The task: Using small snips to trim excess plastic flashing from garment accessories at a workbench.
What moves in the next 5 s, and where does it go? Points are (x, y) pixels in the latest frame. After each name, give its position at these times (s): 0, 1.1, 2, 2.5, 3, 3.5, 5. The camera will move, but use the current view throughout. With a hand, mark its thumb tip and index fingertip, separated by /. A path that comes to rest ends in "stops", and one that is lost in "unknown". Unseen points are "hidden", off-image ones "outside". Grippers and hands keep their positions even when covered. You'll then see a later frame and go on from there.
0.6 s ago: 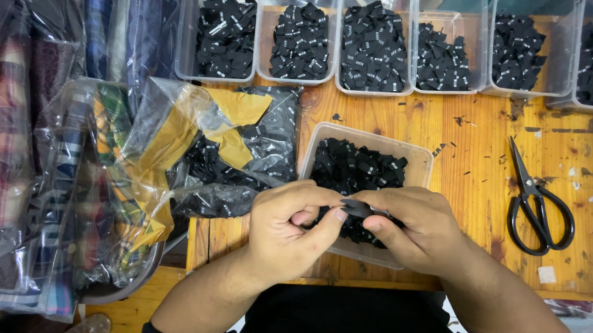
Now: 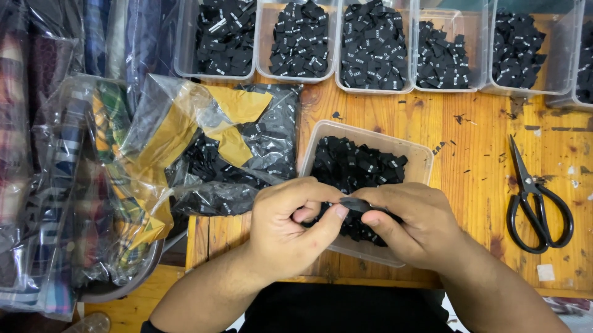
small black snips: (361, 206) (361, 207) (361, 207) (360, 207) (381, 195) (364, 198) (361, 204)
right hand: (367, 217)/(346, 203) (365, 218)/(346, 204) (364, 218)/(347, 204) (366, 217)/(347, 206) (390, 203)/(365, 189) (374, 207)/(356, 196) (367, 213)/(349, 205)

